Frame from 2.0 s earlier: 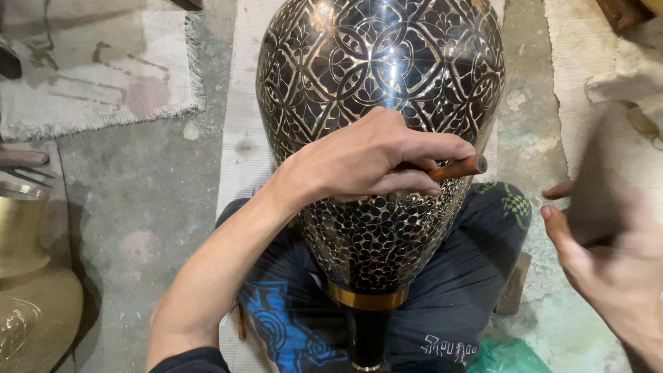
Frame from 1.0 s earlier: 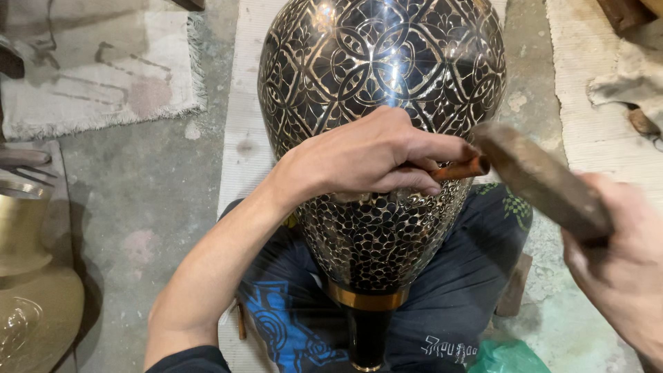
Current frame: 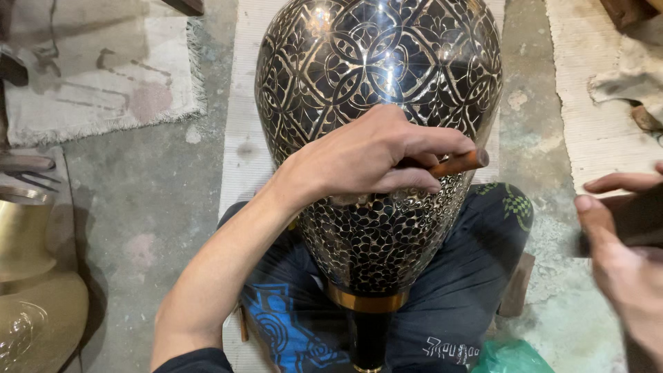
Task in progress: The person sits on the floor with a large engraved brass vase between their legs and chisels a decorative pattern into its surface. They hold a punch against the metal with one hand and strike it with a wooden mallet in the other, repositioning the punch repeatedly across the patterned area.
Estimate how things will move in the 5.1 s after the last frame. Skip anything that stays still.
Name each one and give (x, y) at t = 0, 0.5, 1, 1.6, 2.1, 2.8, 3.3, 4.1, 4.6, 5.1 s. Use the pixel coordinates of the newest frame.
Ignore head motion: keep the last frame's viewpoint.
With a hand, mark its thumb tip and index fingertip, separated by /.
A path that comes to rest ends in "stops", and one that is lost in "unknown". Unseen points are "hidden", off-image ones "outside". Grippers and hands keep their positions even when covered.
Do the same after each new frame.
orange-handled metal punch: (457, 164) (461, 163) (465, 164) (465, 166) (467, 167) (468, 153) (466, 161) (473, 162) (477, 164) (479, 166)
flat wooden mallet: (627, 218) (523, 171) (612, 178) (624, 191) (554, 182) (558, 163) (627, 226) (602, 193) (616, 206) (557, 184)
left hand: (443, 195)/(481, 154) (444, 190)/(481, 153) (449, 190)/(494, 145) (445, 191)/(486, 154) (444, 192)/(476, 162) (456, 180)/(498, 138) (446, 186)/(488, 147) (448, 188)/(491, 149) (453, 189)/(486, 154) (455, 189)/(500, 154)
right hand: (585, 208)/(605, 191) (542, 220)/(556, 179) (551, 209)/(574, 196) (559, 214)/(572, 199) (568, 219)/(577, 186) (551, 211)/(581, 171) (570, 219)/(600, 199) (544, 214)/(600, 183) (552, 216)/(571, 201) (564, 215)/(578, 205)

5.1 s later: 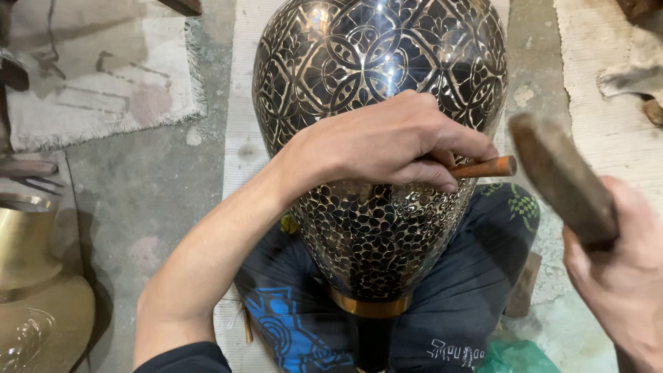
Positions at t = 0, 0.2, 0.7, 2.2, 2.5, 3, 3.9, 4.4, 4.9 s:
orange-handled metal punch: (484, 169) (484, 169) (484, 170) (426, 91) (415, 147) (399, 145) (404, 147) (404, 157) (415, 147)
flat wooden mallet: (565, 183) (567, 187) (625, 201) (599, 194) (500, 190) (500, 150) (544, 114) (490, 144) (519, 110)
left hand: (459, 192)/(506, 156) (456, 192)/(495, 161) (455, 191)/(502, 157) (442, 113)/(452, 63) (426, 161)/(424, 126) (409, 159)/(406, 123) (412, 158)/(410, 126) (410, 157)/(414, 135) (416, 153)/(421, 125)
right hand: (573, 215)/(587, 205) (563, 222)/(584, 208) (559, 216)/(574, 216) (524, 232)/(555, 219) (479, 233)/(517, 193) (540, 199)/(540, 141) (572, 167)/(571, 118) (588, 150)/(563, 117) (580, 148)/(574, 106)

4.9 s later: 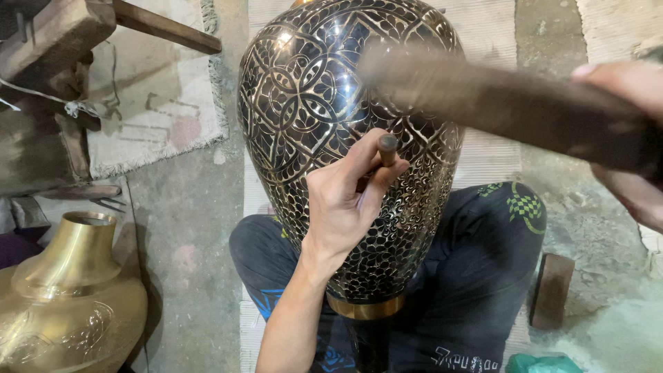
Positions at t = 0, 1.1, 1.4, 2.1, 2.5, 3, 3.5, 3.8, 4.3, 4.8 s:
orange-handled metal punch: (387, 153) (336, 152) (369, 133) (377, 131) (381, 136) (383, 132) (382, 136) (382, 130) (368, 124) (374, 130)
flat wooden mallet: (508, 106) (560, 145) (573, 155) (549, 90) (529, 101) (584, 37) (530, 100) (575, 52) (546, 88) (542, 99)
left hand: (391, 159)/(389, 132) (345, 165)/(331, 134) (390, 149)/(371, 104) (393, 150)/(369, 104) (394, 152)/(371, 103) (398, 154)/(372, 103) (397, 152)/(370, 97) (396, 153)/(373, 96) (385, 145)/(358, 96) (390, 148)/(366, 101)
right hand: (585, 140)/(560, 97) (557, 198)/(582, 147) (580, 201)/(602, 145) (640, 110)/(607, 51) (635, 117)/(609, 55) (629, 124)/(611, 61) (638, 118)/(614, 58) (648, 104)/(631, 21) outside/(620, 50) (652, 111)/(603, 49)

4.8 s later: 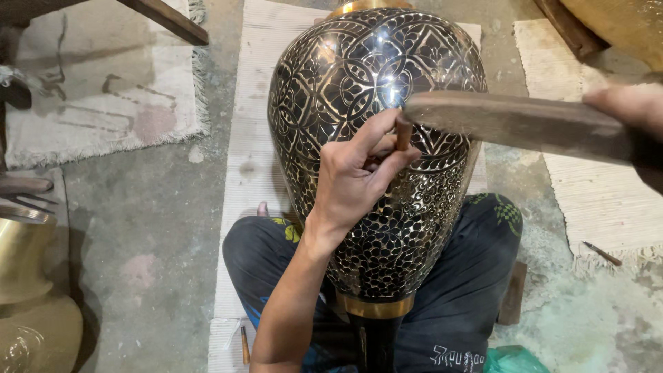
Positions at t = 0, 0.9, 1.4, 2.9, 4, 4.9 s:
orange-handled metal punch: (403, 135) (408, 148) (410, 150) (414, 146) (374, 140) (439, 201)
flat wooden mallet: (523, 124) (538, 108) (524, 140) (562, 108) (546, 148) (456, 232)
left hand: (413, 152)/(402, 106) (412, 168)/(410, 124) (415, 169)/(417, 121) (415, 167)/(421, 120) (386, 144)/(382, 114) (434, 221)/(453, 198)
right hand: (600, 140)/(574, 90) (598, 160)/(584, 114) (598, 158)/(587, 118) (616, 167)/(584, 116) (589, 194)/(582, 151) (443, 272)/(462, 254)

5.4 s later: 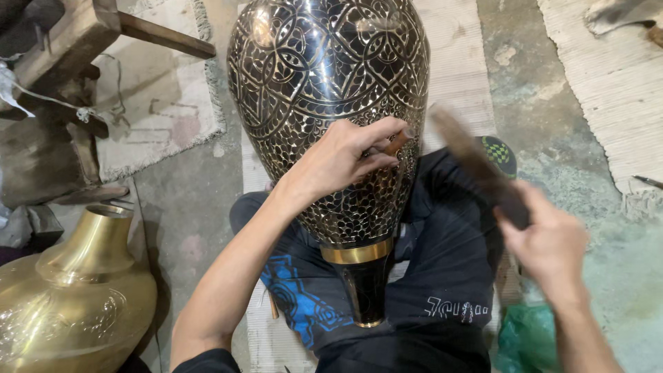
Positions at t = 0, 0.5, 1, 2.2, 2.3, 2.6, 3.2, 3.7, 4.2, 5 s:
orange-handled metal punch: (396, 143) (404, 150) (414, 152) (418, 168) (418, 169) (421, 169) (421, 168) (422, 167) (422, 161) (418, 185)
flat wooden mallet: (482, 168) (485, 163) (499, 188) (536, 200) (507, 212) (529, 213) (494, 219) (537, 215) (583, 193) (459, 237)
left hand: (398, 160)/(404, 127) (402, 167)/(414, 144) (406, 168)/(423, 147) (408, 187)/(427, 160) (409, 188)/(427, 162) (409, 187)/(428, 161) (411, 186)/(433, 159) (410, 186)/(432, 157) (412, 183)/(429, 152) (405, 203)/(428, 180)
right hand: (494, 214)/(511, 184) (526, 200)/(535, 165) (512, 235)/(530, 207) (503, 252)/(522, 223) (502, 252)/(523, 225) (497, 256)/(517, 226) (502, 259)/(520, 235) (504, 256)/(529, 230) (505, 240)/(528, 217) (458, 274)/(475, 246)

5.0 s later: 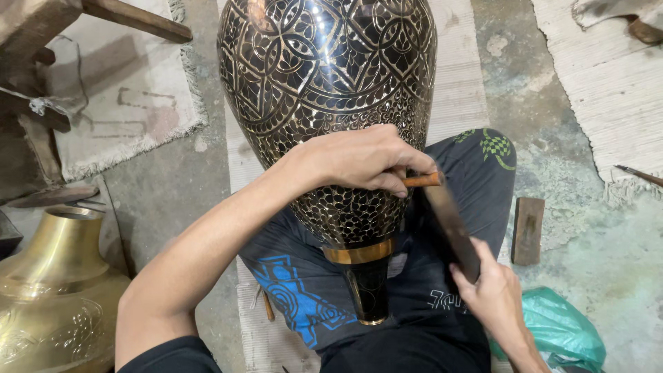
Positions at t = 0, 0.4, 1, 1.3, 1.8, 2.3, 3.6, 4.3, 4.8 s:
orange-handled metal punch: (422, 180) (427, 183) (426, 185) (429, 186) (428, 186) (429, 185) (423, 191) (348, 170) (358, 169)
flat wooden mallet: (453, 228) (519, 230) (479, 239) (523, 244) (488, 241) (486, 239) (472, 240) (465, 169) (466, 153)
left hand: (409, 199)/(431, 175) (408, 200)/(437, 179) (409, 197)/(440, 182) (407, 199)/(438, 184) (408, 197)/(434, 187) (409, 198)/(433, 186) (407, 201)/(440, 186) (369, 171)/(358, 157) (372, 172)/(363, 163)
right hand: (452, 264)/(468, 236) (472, 268)/(497, 248) (475, 278)/(498, 261) (473, 281)/(497, 263) (474, 281)/(500, 257) (474, 280)/(498, 260) (467, 275)/(489, 255) (501, 212)/(503, 167) (569, 160)/(535, 109)

